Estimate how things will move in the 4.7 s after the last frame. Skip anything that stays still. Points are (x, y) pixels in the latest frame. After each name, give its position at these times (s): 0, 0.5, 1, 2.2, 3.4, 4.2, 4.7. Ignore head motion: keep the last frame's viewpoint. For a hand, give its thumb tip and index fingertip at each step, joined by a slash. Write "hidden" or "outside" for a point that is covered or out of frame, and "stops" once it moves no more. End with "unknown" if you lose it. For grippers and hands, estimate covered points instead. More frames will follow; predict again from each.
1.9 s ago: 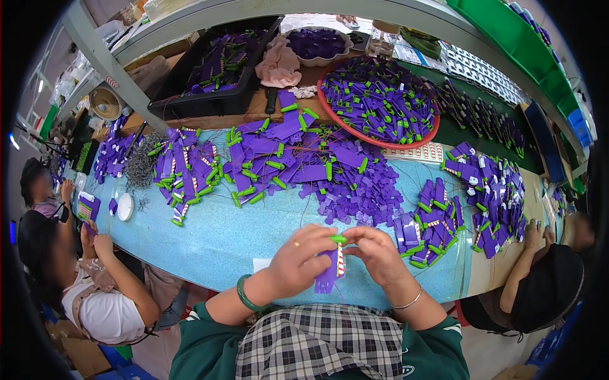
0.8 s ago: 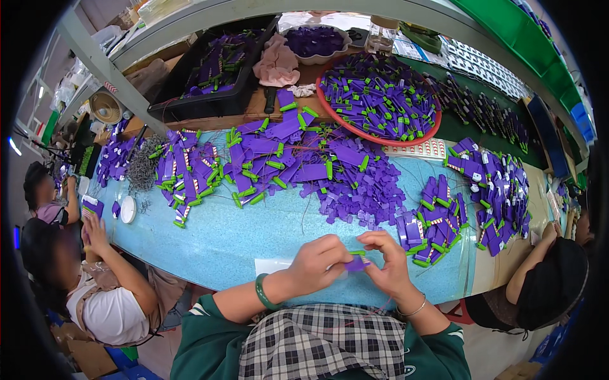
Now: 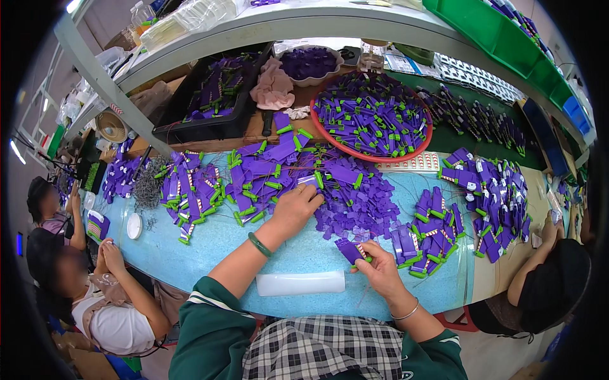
purple toy knife body with green end: (351, 252) (342, 253) (330, 271) (340, 264) (332, 260) (441, 231) hidden
purple toy knife body with green end: (344, 174) (344, 174) (344, 174) (344, 174) (344, 174) (333, 176) (325, 177)
left hand: (313, 206)/(320, 199) (326, 254)/(326, 241) (337, 280)/(340, 273) (348, 266)/(351, 264) (335, 247)/(346, 250) (341, 182)/(343, 170) (315, 177)/(324, 170)
right hand: (355, 262)/(350, 245) (353, 262)/(349, 247) (340, 286)/(340, 263) (361, 267)/(357, 260) (366, 249)/(350, 233) (436, 235)/(446, 216) (340, 288)/(340, 272)

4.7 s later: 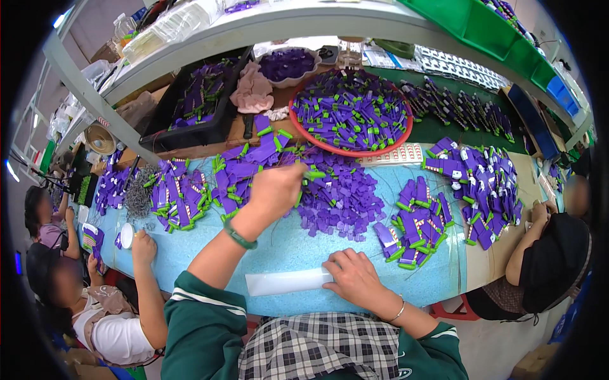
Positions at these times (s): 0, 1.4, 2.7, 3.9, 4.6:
purple toy knife body with green end: (304, 175) (283, 247) (295, 267) (288, 273) (298, 272)
strip of red and white teeth stickers: hidden hidden (337, 273) (328, 287) (325, 287)
left hand: (296, 176)/(304, 169) (289, 251)/(294, 243) (308, 268)/(308, 267) (299, 276)/(303, 278) (307, 277)/(307, 274)
right hand: (330, 284)/(328, 268) (418, 201)/(414, 191) (314, 272)/(316, 264) (306, 280)/(309, 274) (317, 268)/(315, 257)

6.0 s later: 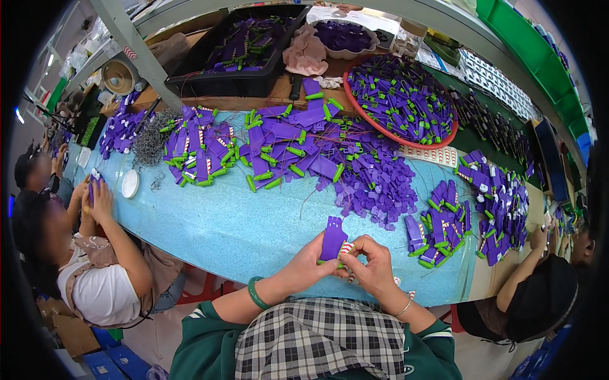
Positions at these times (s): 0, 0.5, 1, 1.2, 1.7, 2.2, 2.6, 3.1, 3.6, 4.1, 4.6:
purple toy knife body with green end: (333, 244) (336, 250) (338, 275) (338, 260) (358, 274) (365, 264) (417, 224) (390, 230) (370, 251) (357, 250) (336, 220)
red and white teeth sticker: (346, 249) (351, 253) (336, 271) (344, 256) (357, 274) (361, 264) (405, 228) (382, 238) (355, 249) (342, 239) (327, 227)
left hand: (341, 260)/(347, 240) (340, 258)/(350, 254) (346, 266)/(346, 281) (335, 262)/(333, 253) (331, 272)/(333, 279) (337, 262)/(341, 263) (364, 187)/(370, 182) (351, 233)/(355, 223) (358, 262)/(360, 257) (337, 261)/(334, 258) (324, 218)/(329, 216)
right hand: (342, 255)/(349, 256) (341, 256)/(350, 241) (351, 254)/(335, 250) (359, 243)/(346, 231) (338, 250)/(334, 262) (366, 270)/(363, 273) (391, 235)/(390, 225) (372, 247)/(376, 229) (358, 271)/(358, 245) (392, 232)/(391, 228) (396, 222)/(399, 216)

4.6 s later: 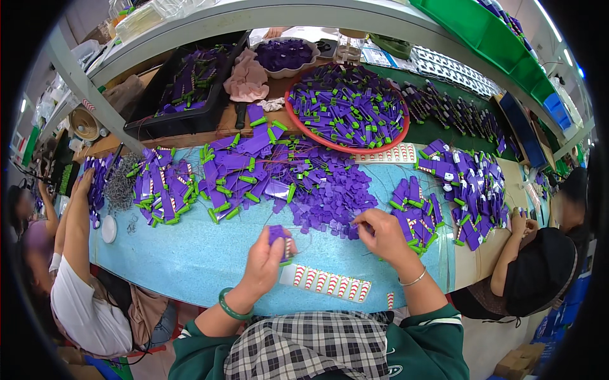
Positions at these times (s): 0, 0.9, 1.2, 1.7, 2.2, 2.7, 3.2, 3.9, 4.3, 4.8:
purple toy knife body with green end: (279, 243) (262, 237) (270, 239) (301, 253) (317, 264) (311, 263) (364, 235) (383, 212) stops
purple toy knife body with green end: (279, 190) (279, 190) (279, 190) (279, 190) (279, 190) (279, 190) (279, 190) (260, 218) (298, 263) (293, 261)
strip of red and white teeth stickers: (326, 283) (322, 282) (323, 298) (323, 298) (323, 298) (323, 298) (323, 298) (318, 291) (322, 283) (326, 270)
red and white teeth sticker: (287, 247) (273, 240) (279, 241) (293, 250) (307, 258) (320, 266) hidden hidden hidden hidden
red and white teeth sticker: hidden hidden hidden hidden hidden hidden hidden (306, 291) (312, 284) (318, 274)
small purple plastic tab: (355, 224) (322, 267) (329, 261) (320, 257) (323, 259) hidden hidden hidden hidden hidden
left hand: (282, 239)/(288, 236) (266, 232)/(269, 228) (278, 238)/(279, 232) (313, 250)/(311, 246) (325, 269)/(320, 263) (315, 253)/(322, 258) (317, 226)/(319, 208) (251, 220)/(265, 209) (297, 272)/(292, 263) (305, 273)/(308, 268)
right hand: (359, 229)/(360, 223) (331, 267)/(326, 263) (335, 266)/(337, 260) (325, 259)/(325, 255) (329, 262)/(333, 259) (343, 240)/(327, 237) (367, 236)/(371, 211) (315, 290)/(312, 281) (319, 279)/(317, 274) (324, 273)/(324, 268)

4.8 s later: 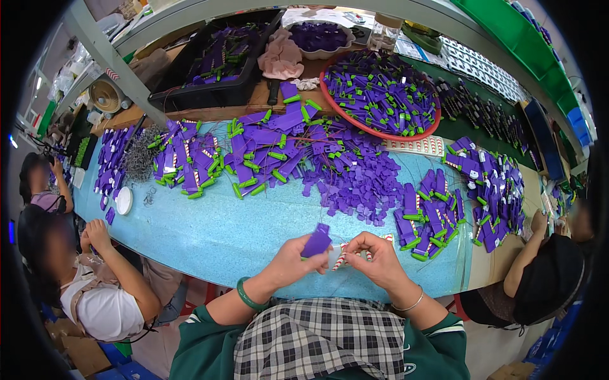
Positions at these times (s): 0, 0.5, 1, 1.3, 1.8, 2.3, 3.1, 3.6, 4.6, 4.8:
purple toy knife body with green end: (317, 243) (321, 237) (328, 233) (328, 235) (331, 244) (339, 257) (338, 268) (335, 255) (326, 256) (344, 234)
red and white teeth sticker: (341, 258) (341, 239) (341, 238) (341, 239) (345, 246) (328, 262) (349, 268) (344, 252) (335, 248) (354, 233)
left hand: (328, 257)/(331, 251) (327, 243)/(333, 234) (329, 243)/(338, 225) (330, 247)/(339, 227) (339, 256)/(344, 242) (344, 249)/(336, 274) (327, 266)/(327, 271) (325, 254)/(327, 253) (328, 246)/(326, 248) (332, 249)/(336, 239)
right hand: (346, 258)/(347, 253) (341, 248)/(343, 245) (337, 245)/(344, 244) (338, 247)/(342, 245) (342, 249)/(350, 247) (335, 250)/(327, 249) (335, 246)/(334, 253) (353, 272)/(354, 282) (338, 261)/(330, 249) (349, 247)/(341, 235)

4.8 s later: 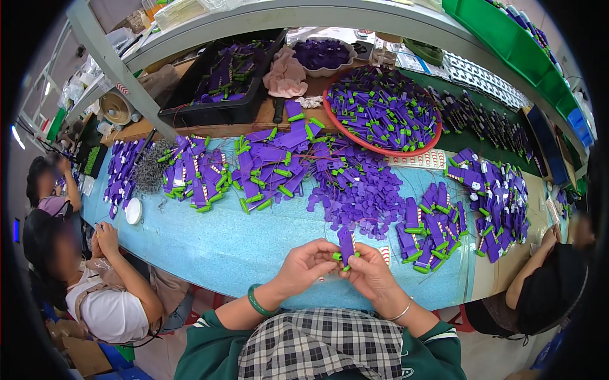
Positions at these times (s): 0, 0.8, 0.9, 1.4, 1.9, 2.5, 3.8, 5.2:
purple toy knife body with green end: (346, 247) (350, 282) (336, 270) (326, 273) (312, 239) (343, 261) (361, 256) hidden
strip of red and white teeth stickers: (360, 257) (360, 257) (360, 257) (360, 257) (360, 257) (360, 257) (360, 257) (350, 281)
red and white teeth sticker: (355, 246) (353, 279) (339, 265) hidden hidden hidden hidden hidden
small purple plastic tab: hidden hidden hidden hidden (382, 227) (352, 254) hidden hidden
left hand: (334, 262)/(338, 252) (336, 278)/(338, 272) (341, 272)/(342, 265) (335, 279)/(334, 277) (315, 237)/(321, 236) (349, 269)/(347, 261) (358, 260)/(358, 259) (313, 260)/(313, 248)
right hand: (350, 260)/(343, 248) (356, 287)/(347, 275) (345, 284)/(344, 265) (358, 270)/(358, 266) (389, 230)/(385, 226) (353, 261)/(357, 247) (362, 254)/(366, 240) (331, 274)/(334, 267)

